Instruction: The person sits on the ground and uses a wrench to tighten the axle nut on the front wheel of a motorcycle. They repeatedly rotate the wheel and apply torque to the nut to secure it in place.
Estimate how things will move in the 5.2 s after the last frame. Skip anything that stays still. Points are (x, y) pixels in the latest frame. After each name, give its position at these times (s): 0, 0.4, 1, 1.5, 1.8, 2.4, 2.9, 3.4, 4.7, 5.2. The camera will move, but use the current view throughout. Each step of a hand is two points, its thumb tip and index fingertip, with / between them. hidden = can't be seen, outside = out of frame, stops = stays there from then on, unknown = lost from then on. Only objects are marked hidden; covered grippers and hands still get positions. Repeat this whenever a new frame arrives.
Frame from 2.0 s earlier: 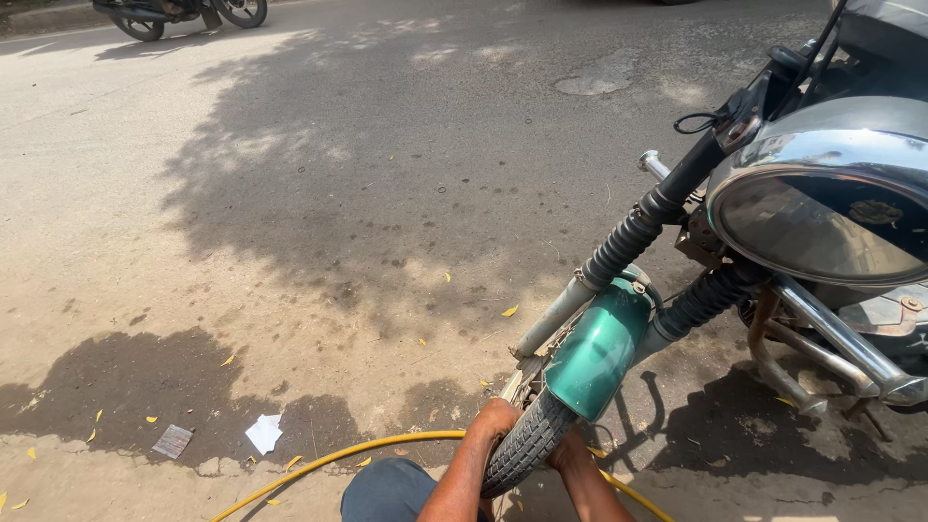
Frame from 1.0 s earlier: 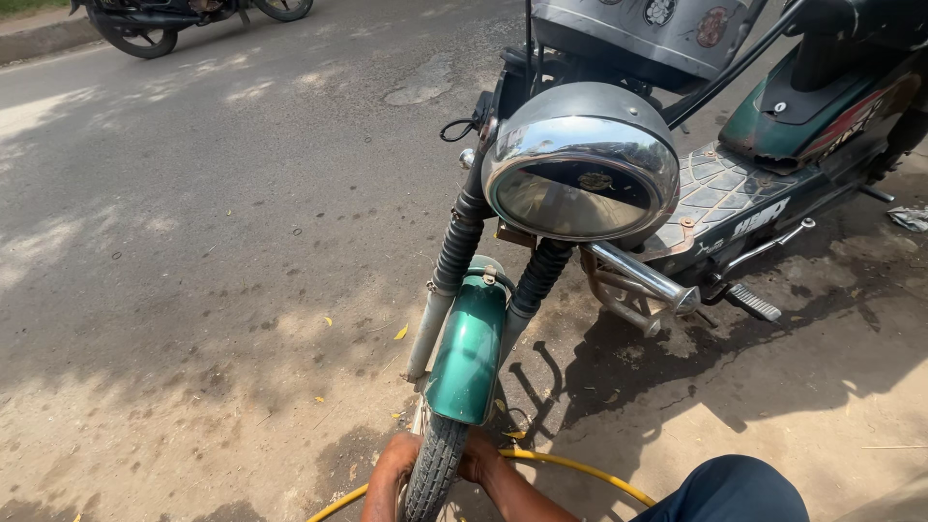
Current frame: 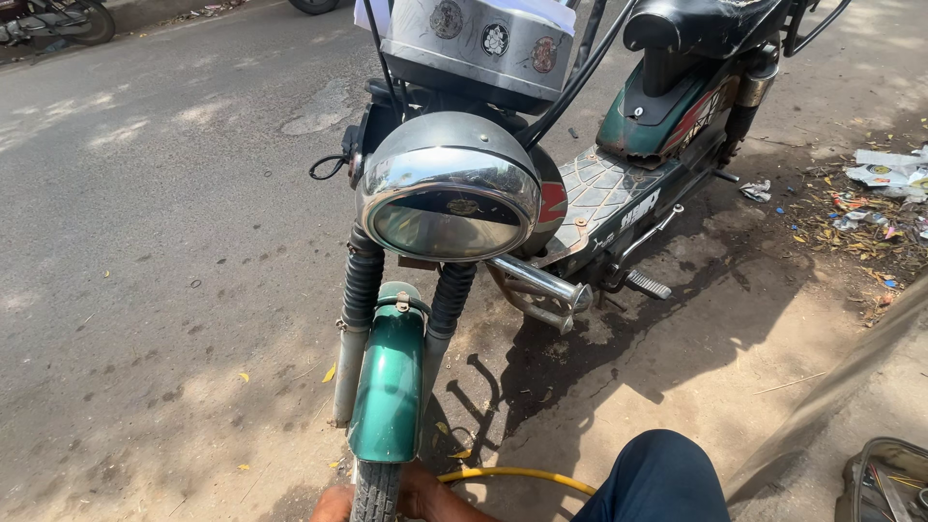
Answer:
motorcycle front wheel: (377, 486) (381, 481) (378, 494) outside outside stops
right hand: (374, 457)/(368, 461) (376, 454)/(371, 457) (379, 457)/(375, 458) (372, 474)/(367, 469) (368, 476)/(362, 476) (369, 477)/(360, 484) (367, 479)/(360, 484) (366, 484)/(357, 489) (370, 488)/(371, 501) (363, 484)/(359, 488)

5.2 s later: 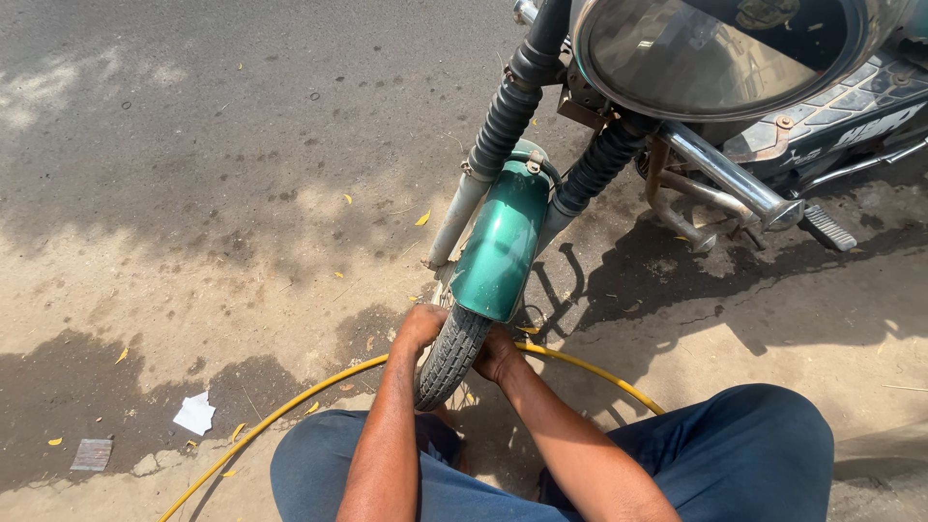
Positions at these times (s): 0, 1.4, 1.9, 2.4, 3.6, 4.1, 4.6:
motorcycle front wheel: (455, 348) (508, 262) (508, 262) (476, 272) hidden hidden (434, 261)
green-handled valve tool: hidden (833, 370) outside outside outside outside hidden
steel tire lever: hidden hidden hidden hidden outside outside (724, 473)
right hand: (463, 314)/(457, 316) (868, 380)/(841, 373) outside (836, 439)/(851, 438) outside outside (756, 500)/(750, 457)

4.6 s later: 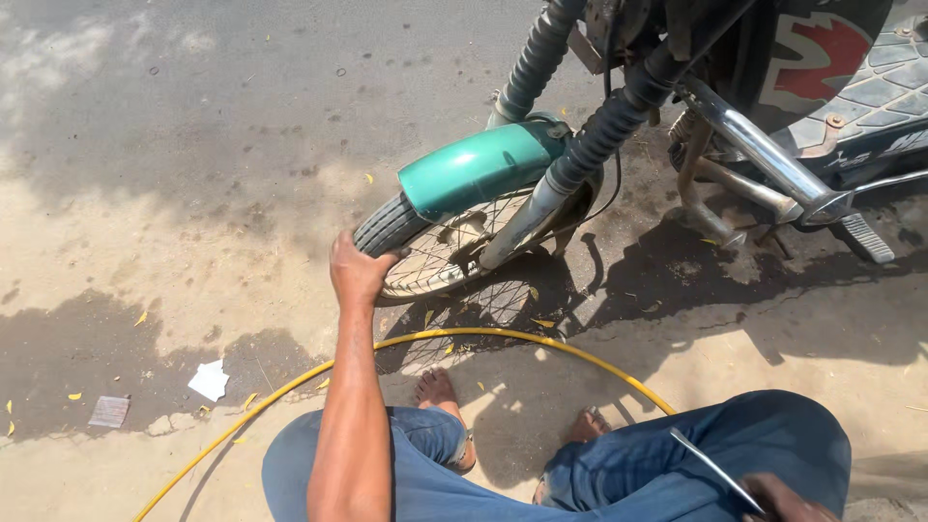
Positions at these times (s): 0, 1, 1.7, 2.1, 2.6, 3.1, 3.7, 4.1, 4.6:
motorcycle front wheel: (457, 239) (441, 243) (441, 231) (447, 228) (446, 224) (454, 225) (474, 201) (484, 217) (496, 217)
steel tire lever: (718, 471) (400, 234) (419, 234) (414, 230) (413, 216) (412, 213) (396, 183) (365, 179) (346, 184)
left hand: (396, 257)/(353, 233) (394, 266)/(366, 224) (383, 249)/(358, 209) (359, 265)/(321, 229) (336, 274)/(322, 243) (359, 272)/(326, 252) (409, 290)/(403, 280) (415, 266)/(416, 245) (415, 262)/(414, 249)
right hand: (745, 503)/(743, 463) (450, 257)/(451, 253) (439, 263)/(443, 249) (433, 251)/(439, 245) (434, 248)/(449, 231) (431, 237)/(436, 227) (419, 216)/(427, 202) (405, 215)/(419, 188) (412, 224)/(419, 189)

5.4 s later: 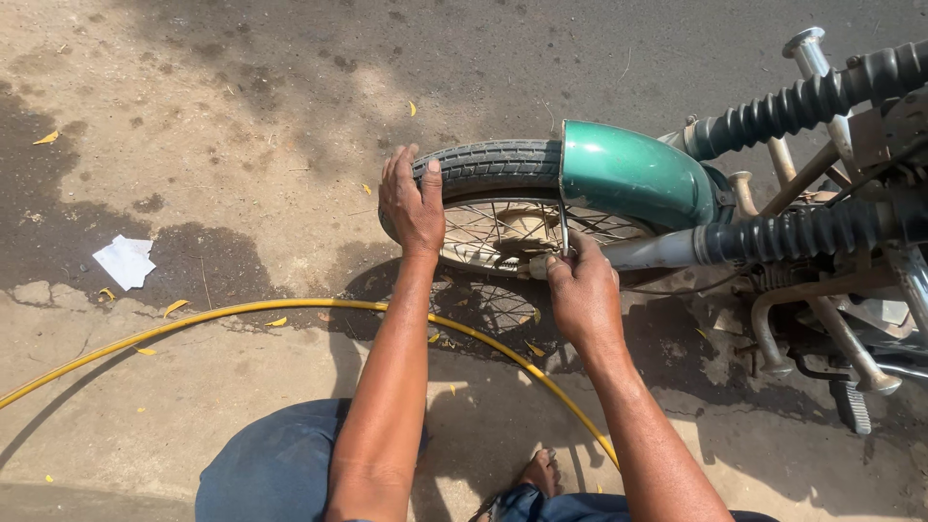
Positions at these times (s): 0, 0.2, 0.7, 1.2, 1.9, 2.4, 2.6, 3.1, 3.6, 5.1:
steel tire lever: (564, 232) (558, 227) (585, 253) (572, 234) (583, 185) (602, 168) (587, 189) (569, 213) (561, 238) (547, 251)
left hand: (433, 161)/(409, 144) (509, 203)/(485, 188) (617, 264)/(574, 243) (578, 255)/(577, 251) (568, 208)/(579, 203) (588, 193)/(590, 188) (576, 208)/(582, 202) (572, 240)/(566, 240) (568, 265)/(556, 268) (557, 280)/(544, 278)
right hand: (550, 257)/(565, 232) (552, 246)/(562, 226) (572, 258)/(547, 254) (566, 417)/(567, 417) (547, 327)/(544, 309) (542, 313)/(548, 299) (545, 308)/(550, 295) (545, 306)/(544, 297) (548, 324)/(553, 322) (608, 189)/(637, 158)

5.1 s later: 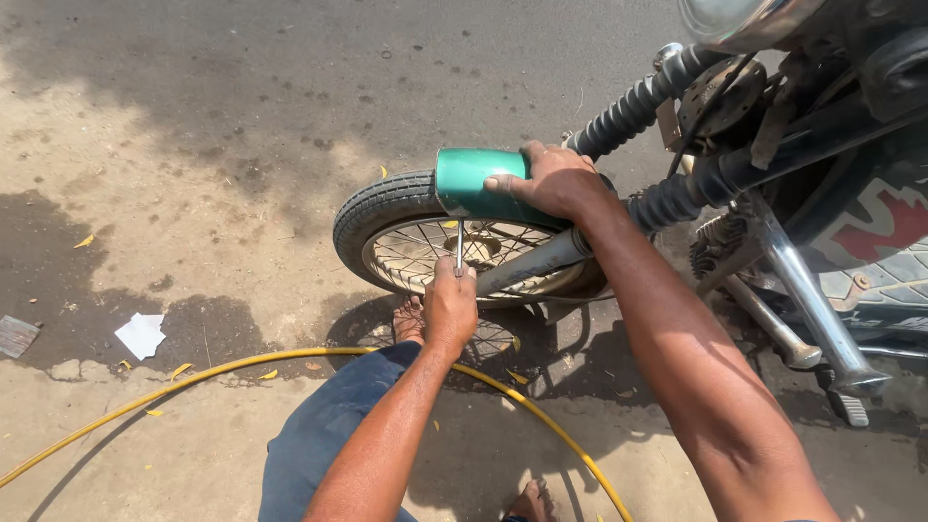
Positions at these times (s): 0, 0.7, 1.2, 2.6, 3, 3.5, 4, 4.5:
steel tire lever: (460, 249) (460, 239) (462, 226) (504, 250) (450, 237) (452, 234) (451, 234) (442, 229)
steel tire lever: hidden hidden hidden hidden outside (524, 280) (528, 228) hidden
left hand: (472, 274)/(463, 275) (470, 247)/(451, 229) (459, 254)/(451, 261) (500, 256)/(491, 255) (455, 262)/(442, 266) (456, 262)/(445, 267) (452, 263)/(444, 268) (438, 265)/(437, 266)
right hand: (494, 184)/(533, 155) (480, 174)/(528, 154) (482, 208)/(517, 157) outside outside (558, 329)/(563, 309) (544, 244)/(546, 234) (542, 226)/(537, 218)

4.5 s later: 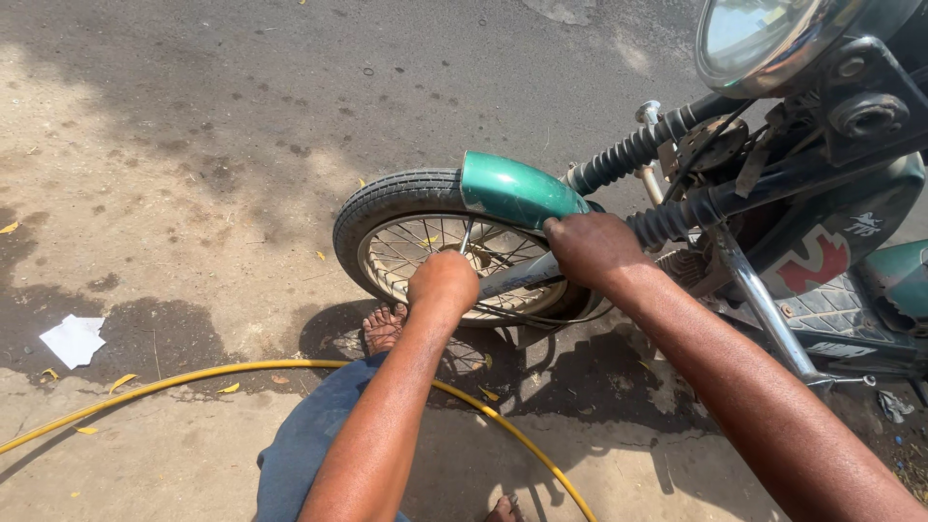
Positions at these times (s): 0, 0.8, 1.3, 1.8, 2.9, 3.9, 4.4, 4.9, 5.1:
steel tire lever: (465, 241) (471, 244) (465, 248) (467, 240) (476, 241) (472, 249) (448, 231) (437, 237) (378, 252)
steel tire lever: hidden hidden (521, 247) (503, 251) (487, 253) (489, 255) stops
left hand: (461, 273)/(455, 275) (462, 271)/(454, 270) (465, 268)/(453, 253) (469, 260)/(459, 265) (480, 272)/(470, 271) (471, 282)/(460, 278) (420, 240)/(413, 231) (402, 238)/(389, 226) (361, 253)/(340, 240)
right hand: (568, 248)/(563, 240) (539, 253)/(557, 258) (517, 272)/(517, 272) (478, 269)/(492, 257) (449, 269)/(466, 262) (457, 258)/(476, 252) (456, 258)/(476, 256) (454, 264)/(474, 264) (458, 263)/(480, 257)

